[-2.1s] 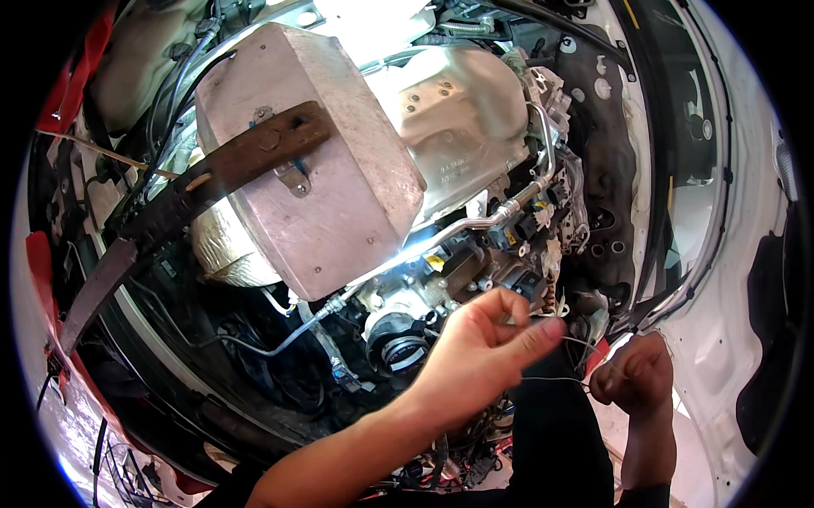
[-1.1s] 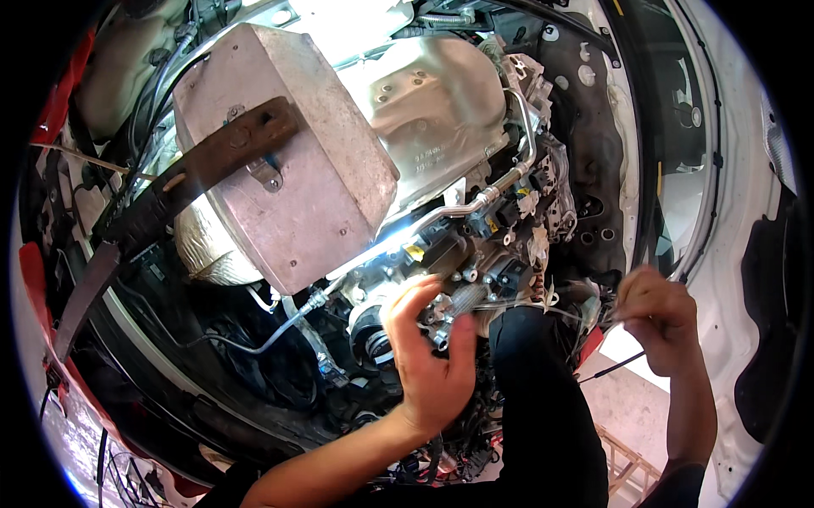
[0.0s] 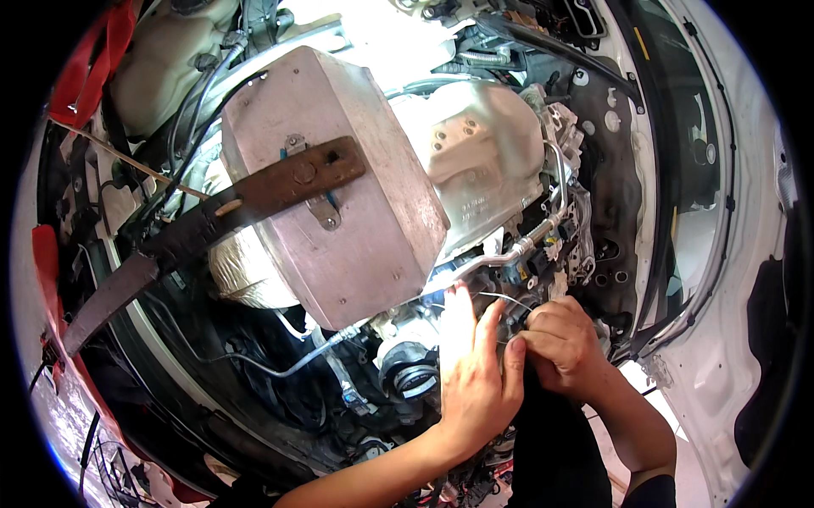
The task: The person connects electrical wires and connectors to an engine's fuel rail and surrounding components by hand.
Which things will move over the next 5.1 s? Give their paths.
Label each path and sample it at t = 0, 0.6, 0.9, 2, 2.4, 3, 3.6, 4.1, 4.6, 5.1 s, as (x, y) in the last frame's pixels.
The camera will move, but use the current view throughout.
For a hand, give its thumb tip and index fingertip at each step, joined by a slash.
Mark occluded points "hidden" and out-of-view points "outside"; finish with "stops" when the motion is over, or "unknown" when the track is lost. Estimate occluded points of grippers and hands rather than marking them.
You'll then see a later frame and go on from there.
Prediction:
thin bent metal wire: (501, 296) (475, 295) (485, 290) (490, 305) (473, 311) (474, 281) (462, 318) (450, 348) (472, 348) (446, 337)
left hand: (519, 342)/(495, 302) (491, 371)/(460, 326) (471, 349)/(448, 303) (484, 309)/(449, 277) (464, 294)/(426, 279) (426, 299)/(415, 290) (432, 320)/(429, 290) (425, 325)/(439, 294) (447, 323)/(448, 302) (422, 327)/(420, 311)
right hand: (527, 349)/(523, 341) (512, 343)/(507, 330) (514, 329)/(503, 320) (508, 308)/(515, 290) (496, 312)/(503, 294) (530, 288)/(529, 273) (491, 302)/(459, 332) (476, 329)/(445, 301) (489, 316)/(463, 287) (468, 342)/(491, 296)

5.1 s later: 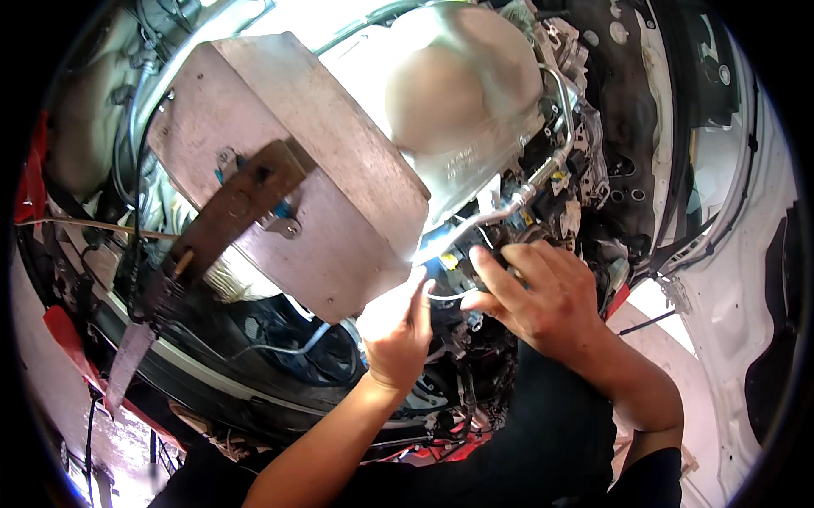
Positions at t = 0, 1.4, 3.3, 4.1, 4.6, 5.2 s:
thin bent metal wire: (448, 297) (457, 280) (480, 265) (480, 244) (488, 247) (501, 238)
left hand: (425, 285)/(419, 269) (486, 315)/(445, 273) (474, 331)/(470, 288) (474, 332)/(472, 286) (476, 327)/(475, 286) (476, 302)/(491, 261)
right hand: (471, 303)/(490, 254) (469, 275)/(495, 282) (483, 305)/(519, 320) (472, 274)/(500, 288) (490, 286)/(522, 304) (505, 284)/(530, 299)

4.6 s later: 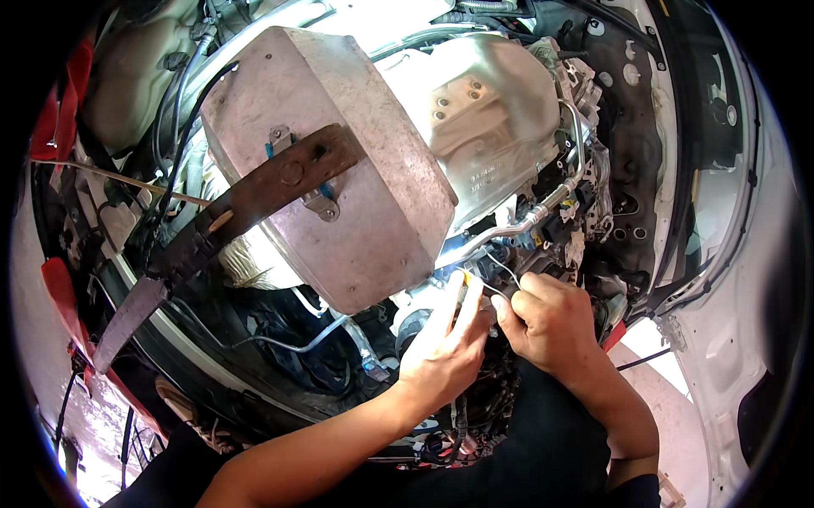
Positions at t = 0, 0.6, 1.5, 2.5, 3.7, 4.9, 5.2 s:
left hand: (480, 342)/(483, 302) (483, 316)/(501, 277) (486, 321)/(477, 314) (463, 260)/(474, 241) (478, 233)/(463, 229) stops
right hand: (499, 300)/(528, 318) (513, 300)/(534, 318) (496, 277)/(494, 300) (475, 269)/(479, 304) (455, 310)/(466, 317) (488, 317)/(452, 299) (492, 314)/(473, 313)

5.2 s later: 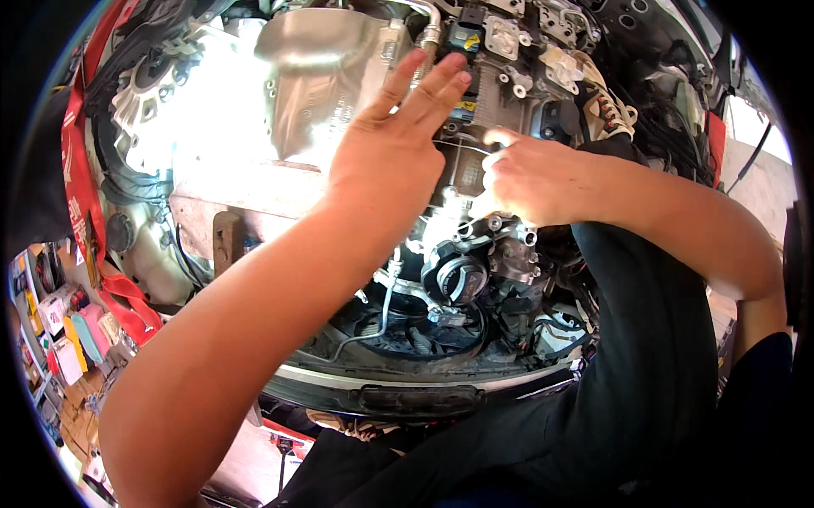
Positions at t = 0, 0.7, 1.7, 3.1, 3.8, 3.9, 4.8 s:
thin bent metal wire: (460, 145) (471, 144) (523, 77) (568, 79) (486, 38) (479, 48) (460, 66)
left hand: (408, 155)/(396, 160) (413, 188)/(424, 172) (458, 236)/(445, 217) (485, 135)/(571, 157) (465, 129)/(487, 112) (460, 112)/(486, 107) (463, 110)/(479, 115)
right hand: (517, 204)/(498, 215) (539, 202)/(546, 201) (573, 96)/(590, 124) (607, 22)/(587, 37) outside outside (514, 26)/(485, 45)

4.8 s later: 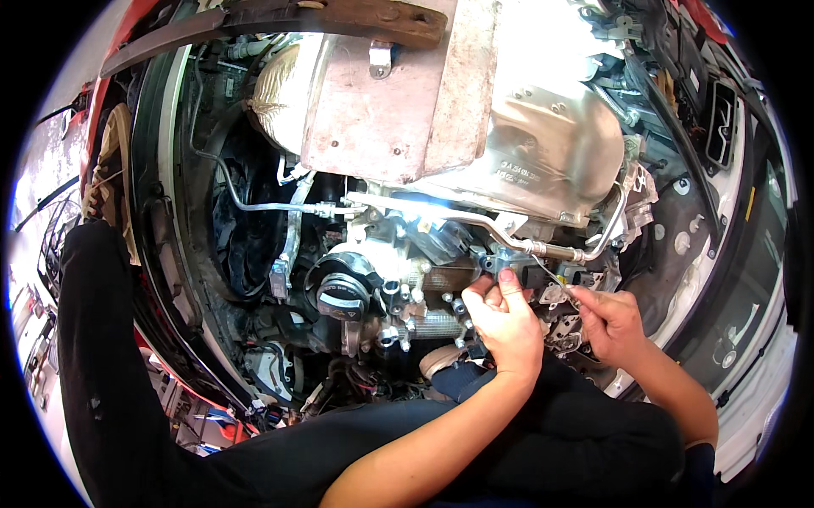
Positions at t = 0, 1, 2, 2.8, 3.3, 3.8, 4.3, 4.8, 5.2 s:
thin bent metal wire: (544, 267) (507, 287) (511, 288) (500, 281) (493, 277) (491, 278) (494, 273) (497, 269) (532, 259)
metal work lamp on arm: (399, 79) (399, 79) (399, 79) (399, 79) (399, 79) (395, 66) (430, 182) (393, 193) (407, 188)
left hand: (505, 270)/(495, 276) (495, 268)/(506, 284) (484, 260)/(506, 265) (479, 252)/(509, 263) (477, 267)/(494, 283) (189, 36)/outside (164, 103)/(148, 99) (173, 128)/(169, 118) (177, 127)/(175, 113)
right hand: (580, 313)/(566, 292) (520, 317)/(508, 306) (541, 310)/(529, 282) (523, 304)/(511, 287) (519, 303)/(507, 290) (512, 303)/(508, 288) (531, 331)/(525, 320) (513, 294)/(507, 274) (559, 277)/(547, 269)

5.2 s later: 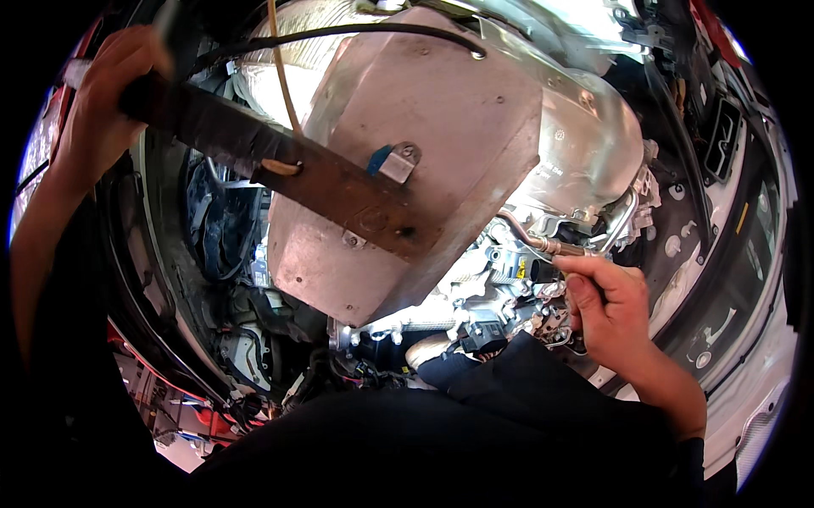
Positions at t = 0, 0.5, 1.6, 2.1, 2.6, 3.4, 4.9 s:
thin bent metal wire: (542, 254) (553, 265) (555, 300) (577, 291) (539, 266) (519, 290) hidden
metal work lamp on arm: (404, 168) (400, 174) (384, 171) (377, 184) stops
left hand: (152, 91)/(152, 73) (177, 88)/(159, 72) (154, 106)/(180, 50) (545, 308)/(508, 310) (485, 243)/(469, 249) (494, 272)/(500, 276) (521, 249)/(523, 290)
right hand: (569, 275)/(557, 266) (593, 331)/(580, 304) (593, 352)/(572, 336) (579, 345)/(566, 333) (544, 330)/(535, 319) (541, 321)/(537, 307) (532, 290)/(537, 276)

